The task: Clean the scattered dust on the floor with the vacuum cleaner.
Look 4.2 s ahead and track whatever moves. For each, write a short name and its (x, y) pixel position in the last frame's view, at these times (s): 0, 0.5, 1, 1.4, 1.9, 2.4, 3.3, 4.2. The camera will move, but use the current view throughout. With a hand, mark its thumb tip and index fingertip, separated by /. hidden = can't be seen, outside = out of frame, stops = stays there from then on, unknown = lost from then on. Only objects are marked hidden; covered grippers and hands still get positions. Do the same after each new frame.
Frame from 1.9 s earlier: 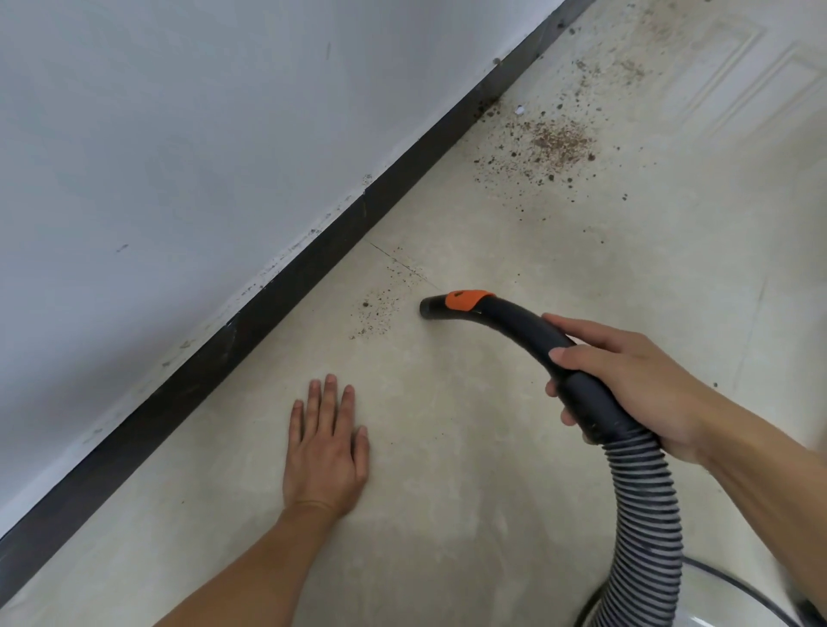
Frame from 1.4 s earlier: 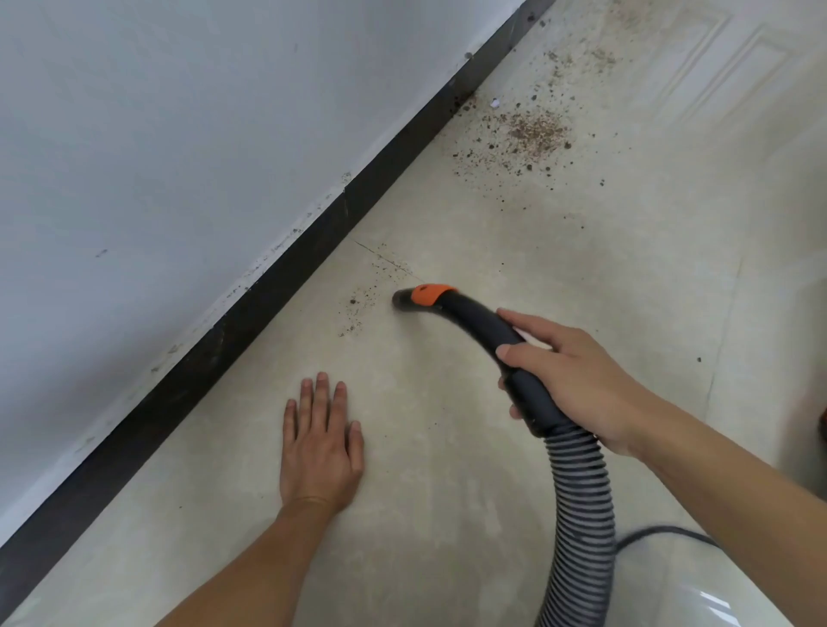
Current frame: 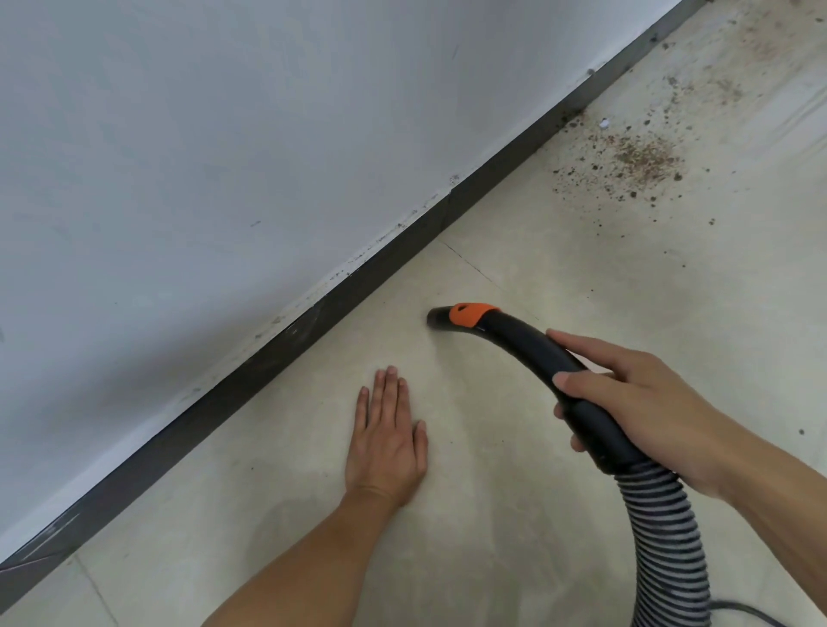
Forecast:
black and orange vacuum nozzle with ribbed hose: (596, 428) (582, 372) (522, 308) (633, 327) (629, 258) (542, 416) (636, 350) (777, 329)
left hand: (417, 422)/(394, 383) (410, 424)/(388, 390) (414, 424)/(395, 388) (431, 412)/(408, 400) (416, 417)/(414, 344) (322, 472)/(293, 418) (407, 431)/(391, 400) (548, 267)/(538, 234)
right hand: (554, 369)/(540, 324) (558, 329)/(560, 289) (509, 264)/(528, 233) (629, 284)/(638, 256) (626, 211)/(609, 186) (507, 360)/(485, 307) (631, 302)/(619, 265) (786, 286)/(798, 271)

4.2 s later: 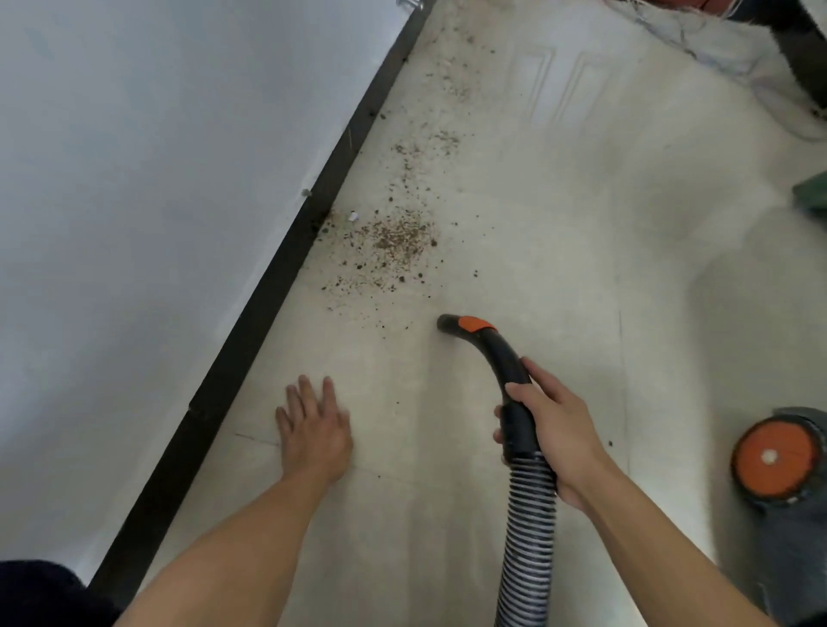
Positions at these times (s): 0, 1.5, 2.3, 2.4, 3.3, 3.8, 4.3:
black and orange vacuum nozzle with ribbed hose: (519, 427) (418, 259) (397, 247) (402, 242) (413, 287) (389, 257) (388, 281)
right hand: (506, 388)/(517, 354) (400, 235)/(408, 215) (377, 223)/(383, 205) (380, 215)/(386, 195) (386, 256)/(384, 230) (365, 235)/(368, 217) (359, 257)/(357, 237)

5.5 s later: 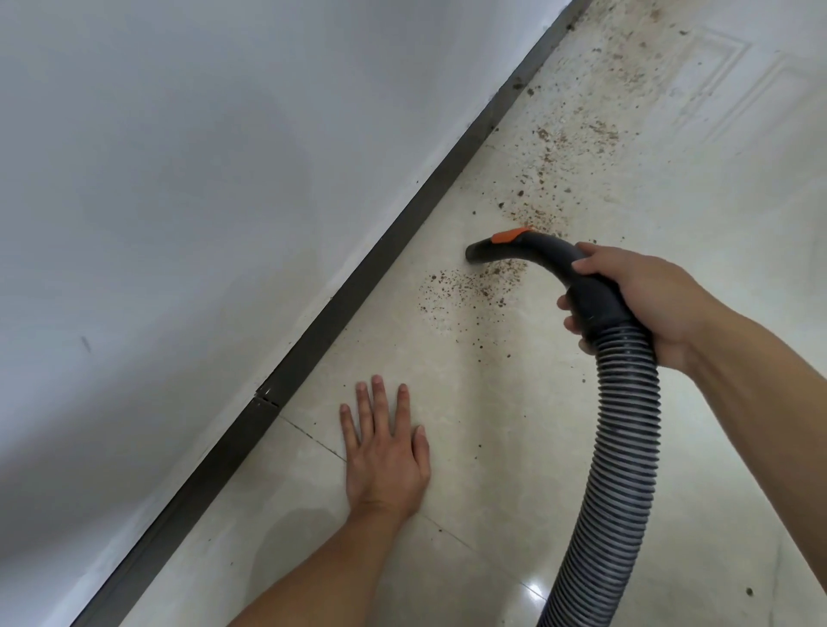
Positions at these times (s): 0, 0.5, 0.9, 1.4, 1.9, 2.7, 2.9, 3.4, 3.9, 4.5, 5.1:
black and orange vacuum nozzle with ribbed hose: (598, 303) (577, 347) (554, 373) (608, 519) (481, 457) (496, 557) (454, 576) (451, 590) outside outside outside
left hand: (416, 428)/(396, 389) (416, 427)/(395, 388) (420, 431)/(396, 390) (416, 429)/(394, 383) (339, 529)/(328, 474) (259, 602)/(216, 558) (225, 624)/(166, 591) outside/(146, 626) (284, 598)/(265, 543) (412, 554)/(401, 493) (476, 455)/(481, 413)
right hand: (571, 263)/(565, 242) (546, 307)/(535, 280) (517, 329)/(505, 300) (576, 457)/(567, 408) (461, 423)/(455, 383) (445, 522)/(416, 475) (395, 547)/(368, 499) (389, 559)/(355, 521) outside/(503, 601) outside/(707, 620) outside/(673, 625)

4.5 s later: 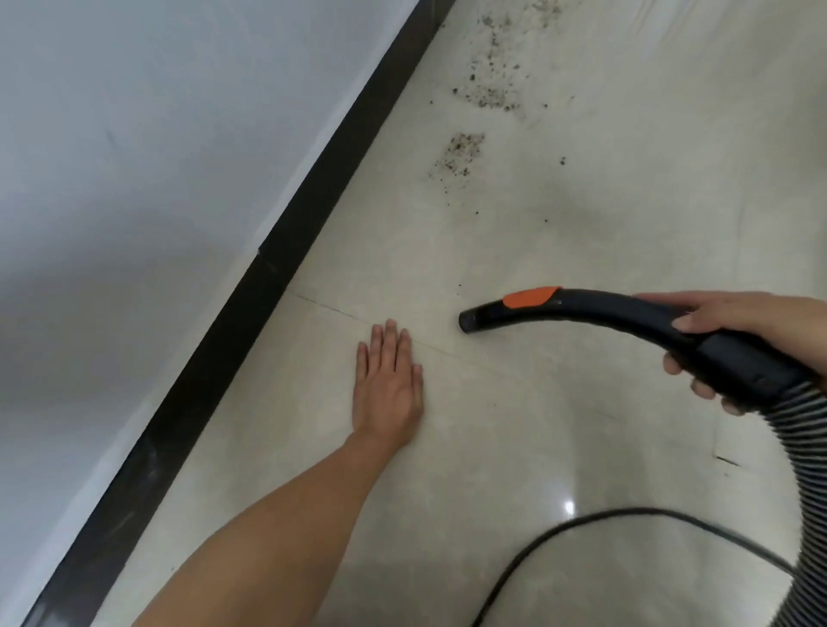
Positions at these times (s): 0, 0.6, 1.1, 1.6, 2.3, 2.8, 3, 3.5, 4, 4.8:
black and orange vacuum nozzle with ribbed hose: (737, 366) (655, 389) (586, 362) (533, 303) (647, 497) (746, 535) (700, 576) (553, 412) (582, 324) (561, 147)
left hand: (414, 362)/(400, 327) (460, 289)/(460, 257) (455, 265)/(469, 224) (436, 249)/(421, 225) (471, 280)/(461, 255) (483, 284)/(474, 260) (475, 278)/(465, 255) (443, 259)/(430, 235) stops
right hand: (684, 323)/(629, 302) (625, 340)/(601, 308) (575, 309)/(573, 282) (529, 252)/(542, 223) (654, 428)/(688, 386) (763, 468)/(801, 430) (688, 487)/(708, 432) (551, 350)/(578, 308) (585, 265)/(617, 237) (554, 100)/(572, 82)

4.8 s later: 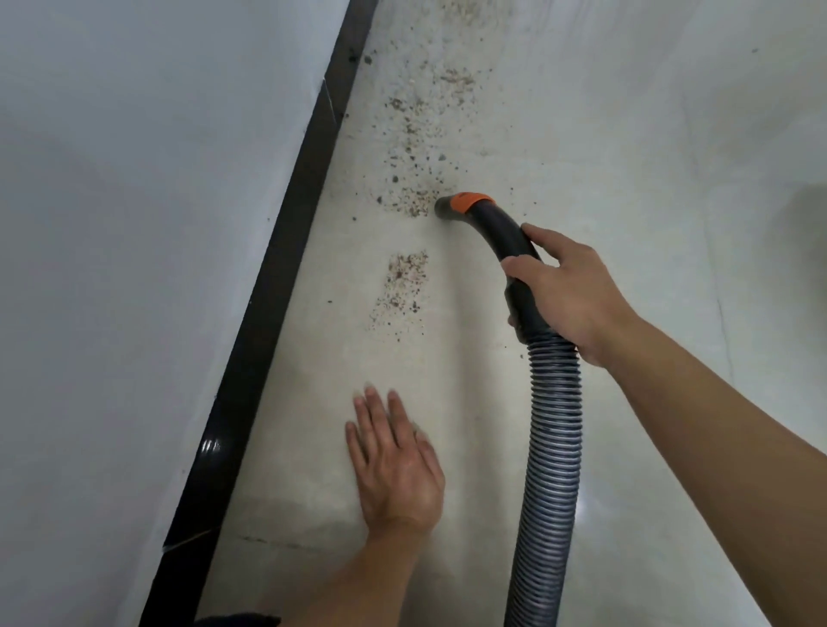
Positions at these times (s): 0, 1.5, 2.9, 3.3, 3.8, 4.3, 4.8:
black and orange vacuum nozzle with ribbed hose: (525, 309) (612, 352) (573, 453) (543, 408) (551, 382) (496, 402) (464, 297)
right hand: (507, 262)/(518, 224) (578, 298)/(566, 260) (526, 392)/(505, 337) (507, 353)/(498, 303) (505, 332)/(490, 287) (448, 351)/(430, 303) (430, 260)/(431, 223)

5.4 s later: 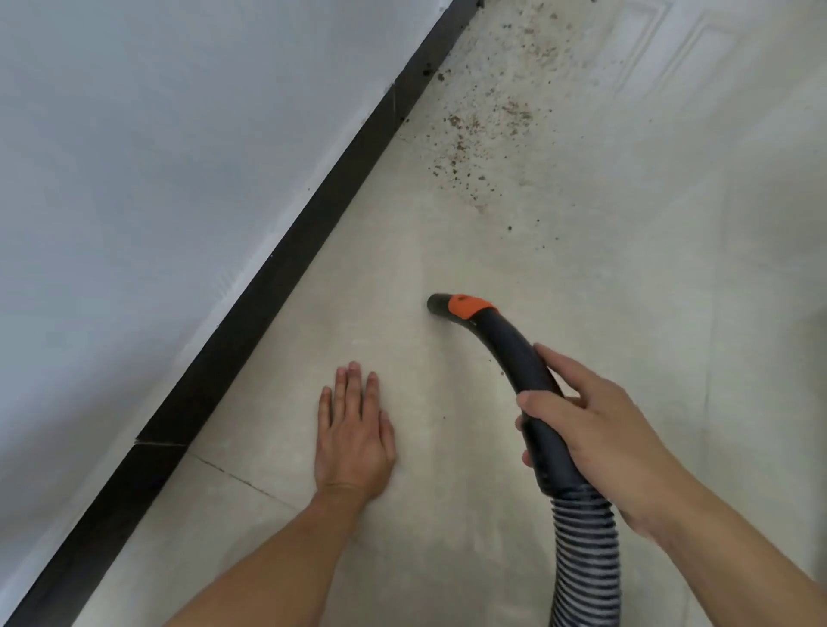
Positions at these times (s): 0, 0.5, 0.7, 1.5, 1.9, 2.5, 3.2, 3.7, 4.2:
black and orange vacuum nozzle with ribbed hose: (550, 456) (671, 616) (598, 611) (499, 551) (627, 444) (600, 328) (554, 305) (559, 282) (527, 221)
left hand: (381, 413)/(365, 379) (389, 412)/(372, 369) (393, 458)/(371, 394) (368, 553)/(371, 415) (404, 514)/(387, 384) (425, 431)/(391, 328) (434, 311)/(407, 232) (433, 238)/(416, 208) (424, 244)/(411, 218)
right hand: (518, 396)/(528, 338) (652, 549)/(658, 480) (580, 549)/(584, 475) (495, 496)/(514, 446) (636, 397)/(650, 367) (607, 273)/(616, 250) (540, 256)/(552, 229) (547, 237)/(563, 208) (511, 176)/(528, 153)

